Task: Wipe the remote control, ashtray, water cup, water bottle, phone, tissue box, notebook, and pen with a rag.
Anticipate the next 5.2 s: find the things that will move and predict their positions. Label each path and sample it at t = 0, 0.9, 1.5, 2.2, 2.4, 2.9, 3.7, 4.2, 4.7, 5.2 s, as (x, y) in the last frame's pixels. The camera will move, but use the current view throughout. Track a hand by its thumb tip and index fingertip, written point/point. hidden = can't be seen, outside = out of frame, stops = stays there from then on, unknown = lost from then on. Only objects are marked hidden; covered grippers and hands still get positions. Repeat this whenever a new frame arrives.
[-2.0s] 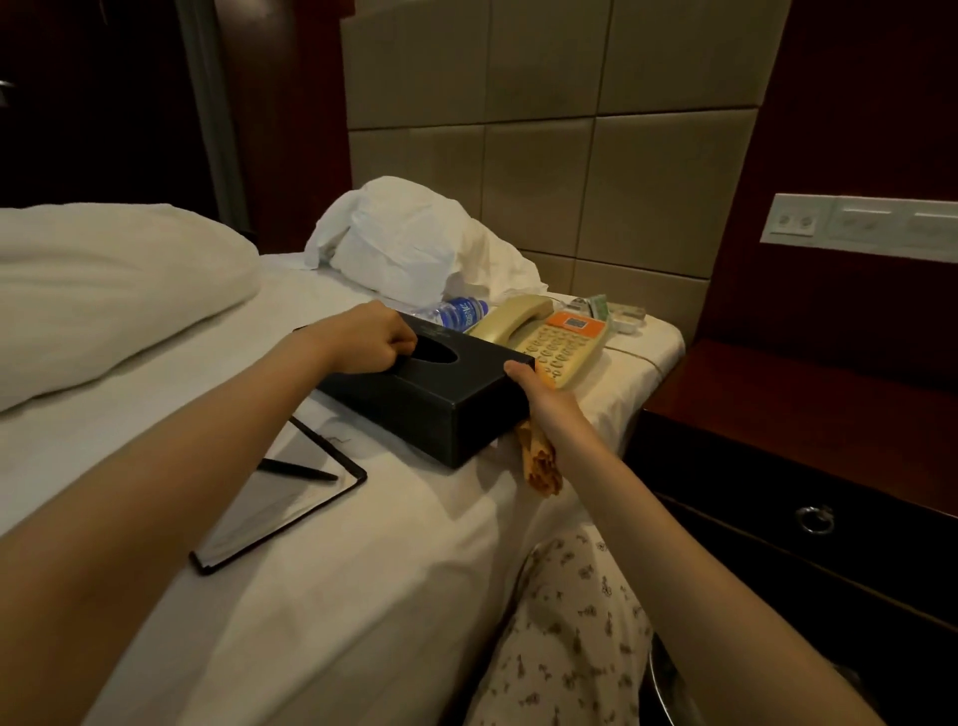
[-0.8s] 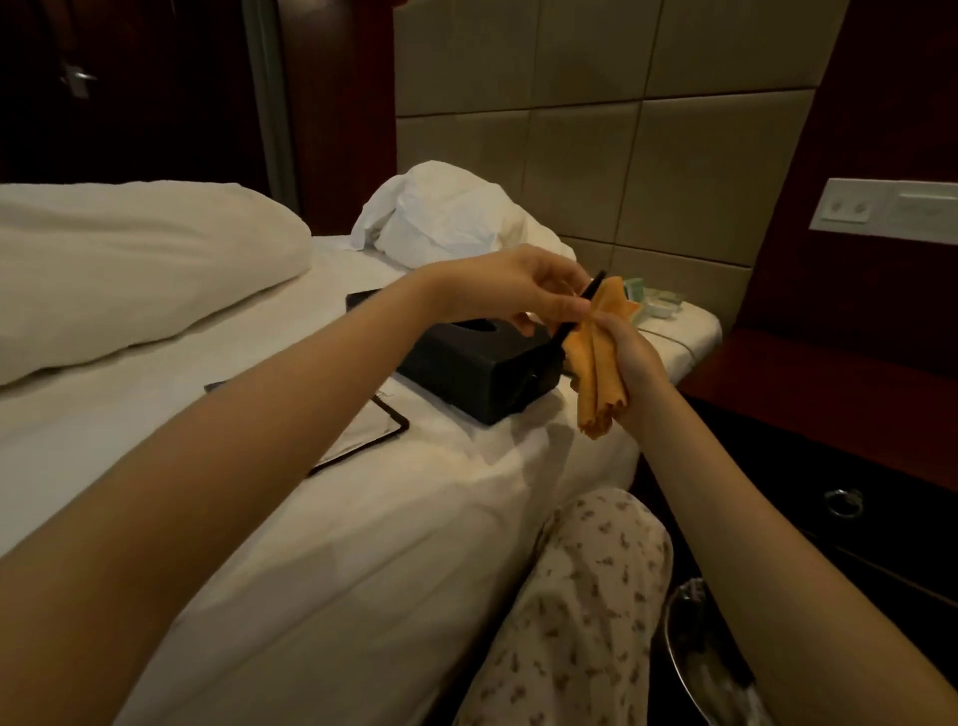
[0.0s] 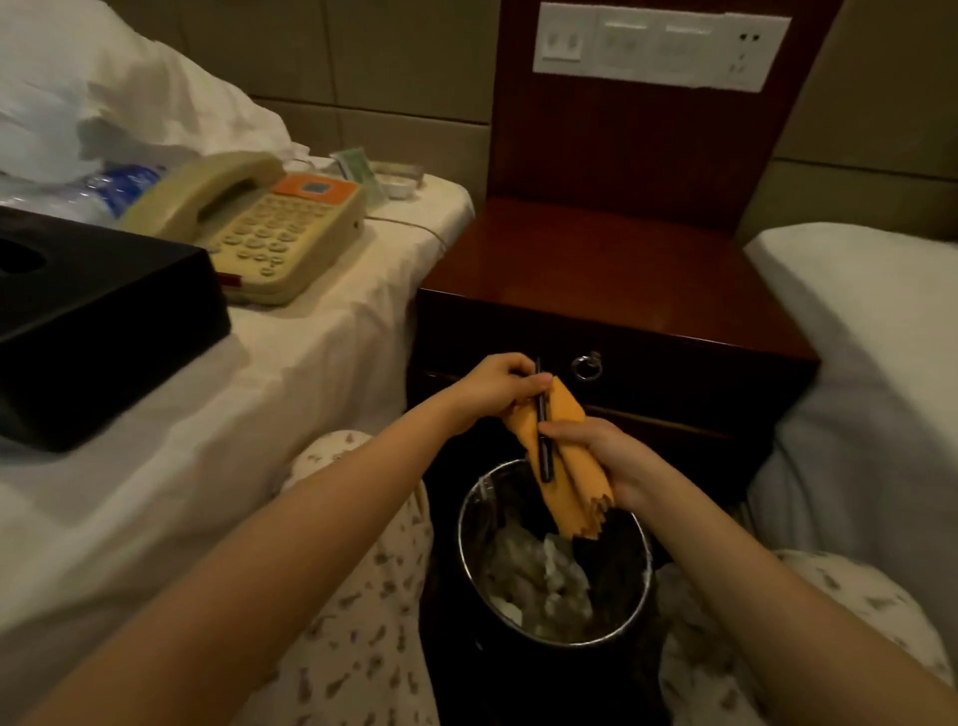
orange cleaning rag: (566, 457) (608, 395) (544, 400) (593, 415) (618, 425) (577, 461) (606, 436) (583, 463) (562, 343) (217, 264)
black pen: (543, 419) (549, 417) (553, 437) (558, 462) (562, 451) (549, 390) (567, 474) (550, 435) (491, 283) (108, 201)
left hand: (553, 375)/(546, 385) (548, 452)/(534, 441) (550, 441)/(565, 428) (578, 446)/(568, 466) (577, 435)/(582, 441) (551, 372)/(553, 366) (555, 462)/(582, 470) (530, 412)/(552, 405) (487, 271)/(510, 250) (41, 190)/(74, 162)
right hand: (534, 427)/(524, 428) (607, 367)/(614, 360) (565, 413)/(544, 372) (586, 395)/(595, 374) (615, 403)/(622, 395) (573, 410)/(554, 429) (597, 423)/(607, 430) (557, 427)/(556, 426) (516, 323)/(539, 303) (92, 233)/(197, 195)

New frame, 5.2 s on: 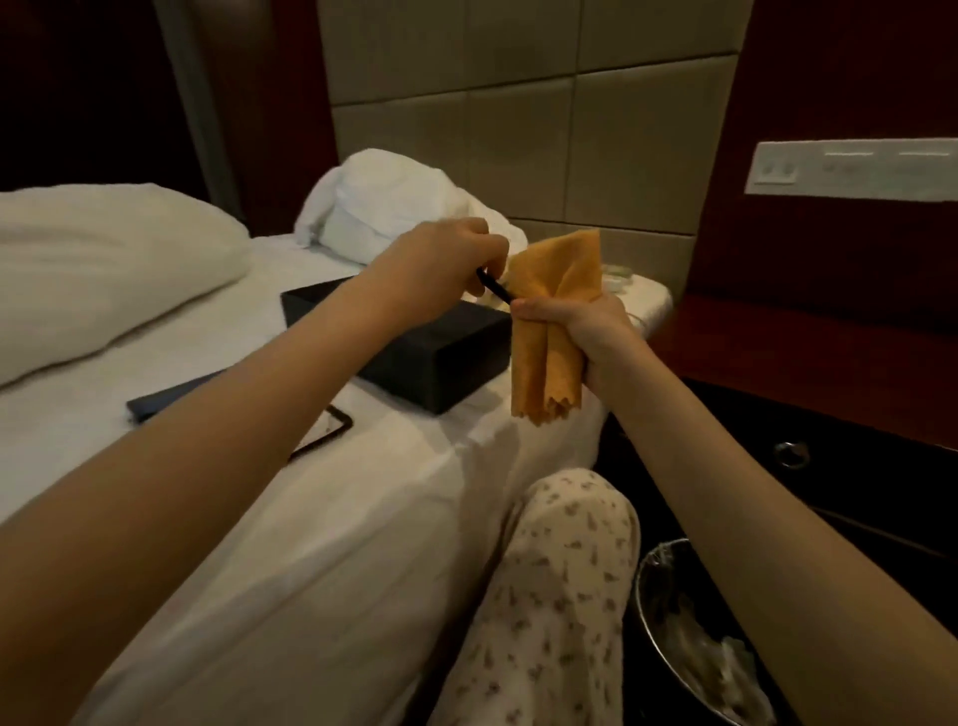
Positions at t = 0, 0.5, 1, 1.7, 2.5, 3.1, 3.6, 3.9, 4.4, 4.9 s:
orange cleaning rag: (551, 322) (378, 342) (362, 341) (363, 397) (611, 359) (854, 503) (833, 499) (779, 473) (816, 494) (848, 509)
black pen: (494, 286) (405, 338) (330, 382) hidden hidden hidden hidden hidden hidden hidden
notepad in black holder: (284, 419) (284, 419) (284, 419) (266, 400) (501, 324) (719, 428) (723, 553) (740, 627) (735, 598) (723, 577)
left hand: (485, 279)/(498, 267) (341, 357)/(352, 341) (279, 360)/(309, 346) (258, 322)/(215, 320) (512, 252)/(472, 209) (677, 358)/(687, 372) (734, 453)/(737, 452) (769, 509)/(778, 496) (750, 497)/(757, 488) (730, 485)/(740, 479)
right hand: (510, 300)/(544, 285) (354, 355)/(375, 308) (345, 360)/(369, 319) (311, 413)/(362, 373) (565, 355)/(597, 335) (795, 484)/(809, 473) (828, 457)/(844, 460) (765, 457)/(775, 453) (804, 503)/(827, 487) (849, 514)/(868, 505)

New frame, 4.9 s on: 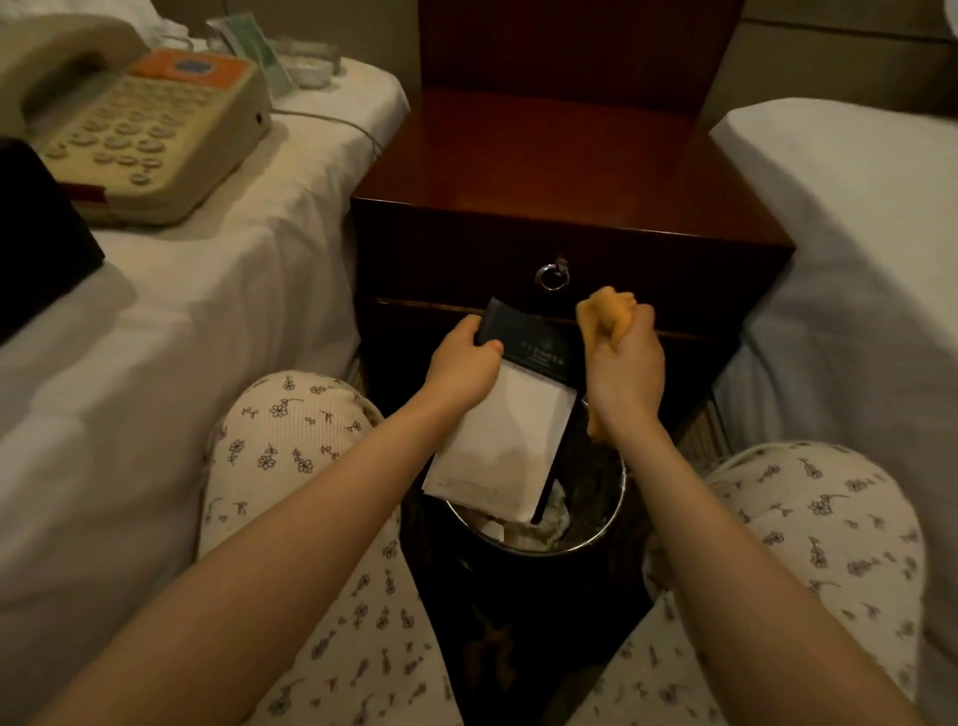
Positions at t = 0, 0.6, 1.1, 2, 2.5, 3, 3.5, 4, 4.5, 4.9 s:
orange cleaning rag: (603, 322) (598, 331) (568, 328) (573, 314) (507, 377) (528, 392) (514, 430) (535, 422) (591, 386) (537, 282)
notepad in black holder: (509, 416) (519, 407) (510, 432) (502, 408) (486, 394) (472, 382) (454, 389) (471, 410) (479, 336) (355, 172)
left hand: (497, 336)/(507, 322) (473, 339)/(471, 343) (563, 292)/(524, 314) (516, 291)/(550, 329) unknown
right hand: (604, 327)/(618, 312) (556, 324)/(553, 323) (516, 327)/(545, 304) (553, 288)/(562, 280) (477, 375)/(497, 346) (508, 385)/(518, 379) (479, 414)/(478, 407) (488, 434)/(508, 379) (547, 362)/(570, 330) (487, 236)/(487, 225)

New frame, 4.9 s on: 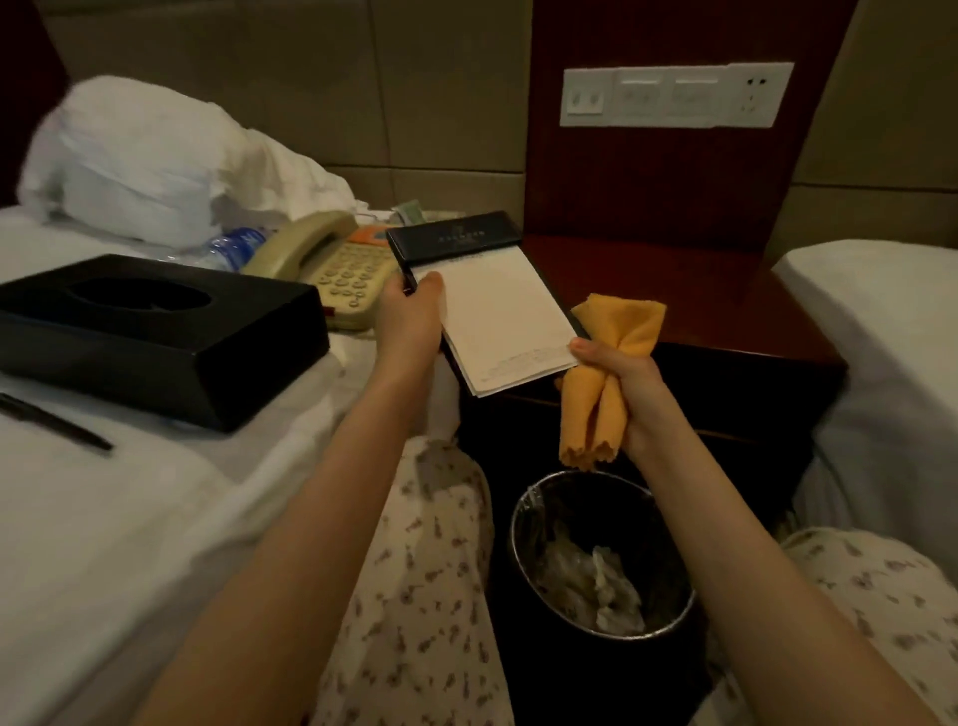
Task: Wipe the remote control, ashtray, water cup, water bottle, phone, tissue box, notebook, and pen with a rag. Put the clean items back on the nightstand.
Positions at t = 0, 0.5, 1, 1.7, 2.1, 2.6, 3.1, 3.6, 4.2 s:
orange cleaning rag: (602, 377) (332, 340) (119, 462) (176, 394) (291, 341) (485, 312) (743, 289) outside outside
notepad in black holder: (486, 304) (87, 313) outside outside outside outside hidden hidden hidden
left hand: (427, 275)/(433, 269) outside outside outside (244, 287)/(232, 269) (453, 295)/(442, 280) (712, 282)/(685, 255) outside (930, 305)/(955, 299)
right hand: (566, 344)/(567, 336) (264, 329)/(275, 288) outside/(44, 389) (83, 363)/(123, 322) (260, 267)/(262, 273) (492, 259)/(513, 252) (739, 280)/(754, 279) outside outside

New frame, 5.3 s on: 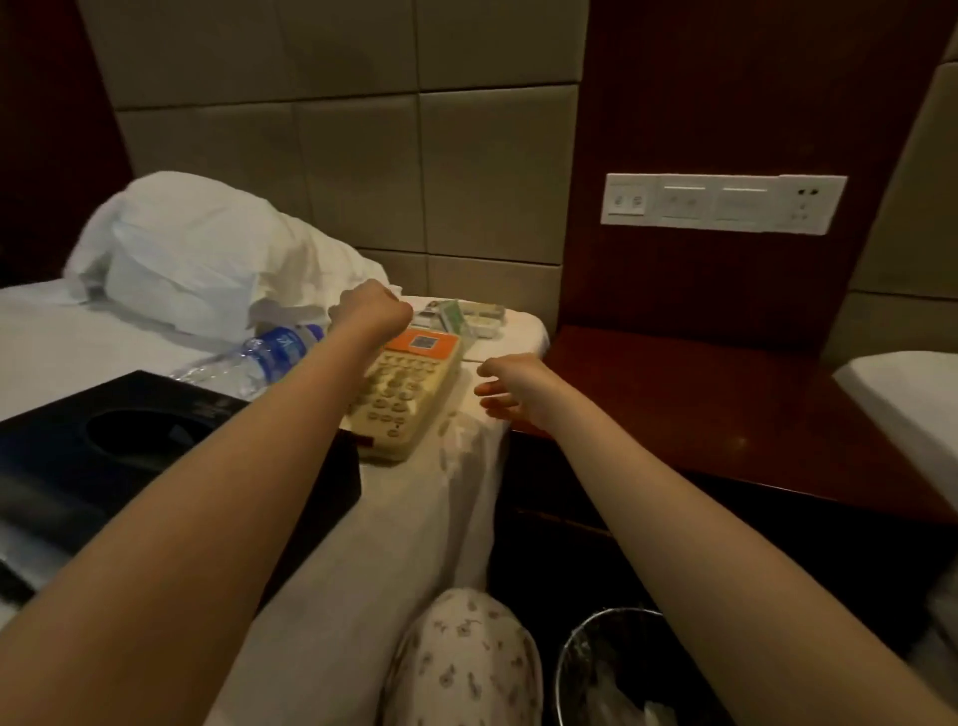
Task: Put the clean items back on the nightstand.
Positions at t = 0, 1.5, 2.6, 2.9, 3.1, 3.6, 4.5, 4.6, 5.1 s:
beige desk telephone: (392, 386) (610, 378) (622, 341) (622, 341) (622, 337) (633, 337) stops
black tissue box: (150, 479) (150, 479) (150, 479) (150, 479) (150, 479) (150, 479) (214, 478) (214, 480) (264, 428)
left hand: (406, 310)/(396, 312) (560, 317)/(551, 367) (559, 334)/(562, 340) (563, 338)/(559, 345) (556, 333)/(553, 338) (477, 330)/(500, 335) (208, 438)/(135, 395) (201, 441)/(121, 399) (249, 370)/(203, 319)
right hand: (481, 373)/(479, 380) (672, 375)/(654, 381) (680, 336)/(665, 341) (678, 331)/(671, 343) (668, 329)/(670, 334) (574, 329)/(555, 322) (229, 406)/(273, 389) (203, 440)/(254, 415) (268, 374)/(325, 360)

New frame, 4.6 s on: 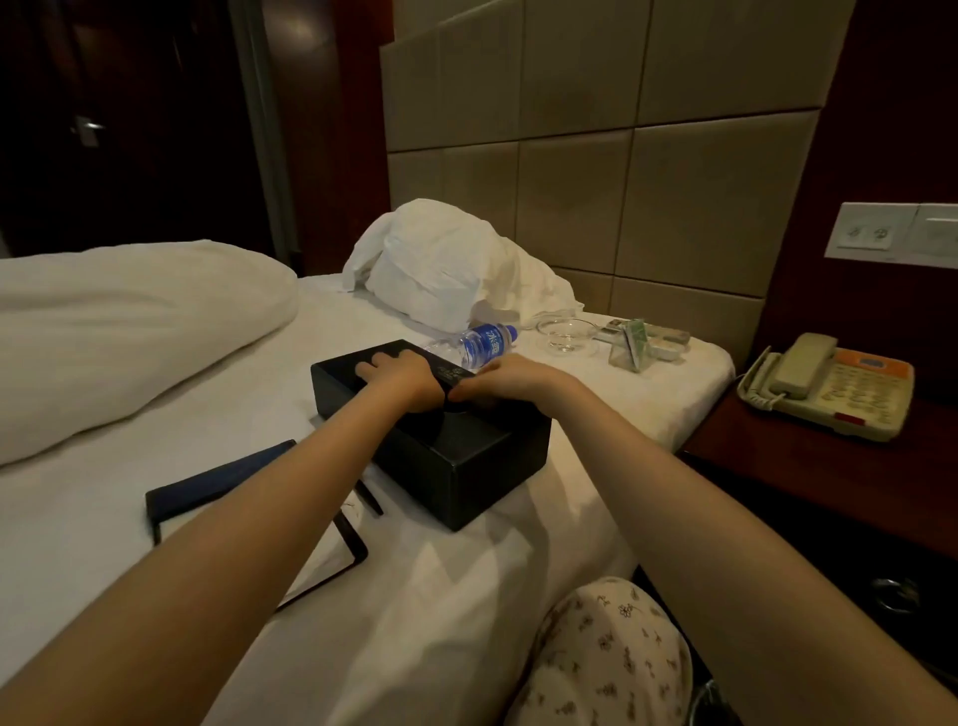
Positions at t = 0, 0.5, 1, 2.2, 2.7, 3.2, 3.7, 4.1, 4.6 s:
black tissue box: (437, 427) (485, 393) (725, 387) outside outside outside outside outside hidden
left hand: (441, 393)/(398, 356) (486, 347)/(460, 307) (751, 334)/(676, 280) (950, 450)/(953, 414) outside/(949, 399) (941, 435)/(938, 388) (756, 386)/(744, 364) (605, 373)/(618, 357) (381, 413)/(379, 406)
right hand: (445, 392)/(472, 384) (500, 352)/(538, 349) (732, 345)/(779, 368) outside outside outside (807, 405)/(805, 378) (665, 389)/(650, 383) (470, 421)/(457, 420)

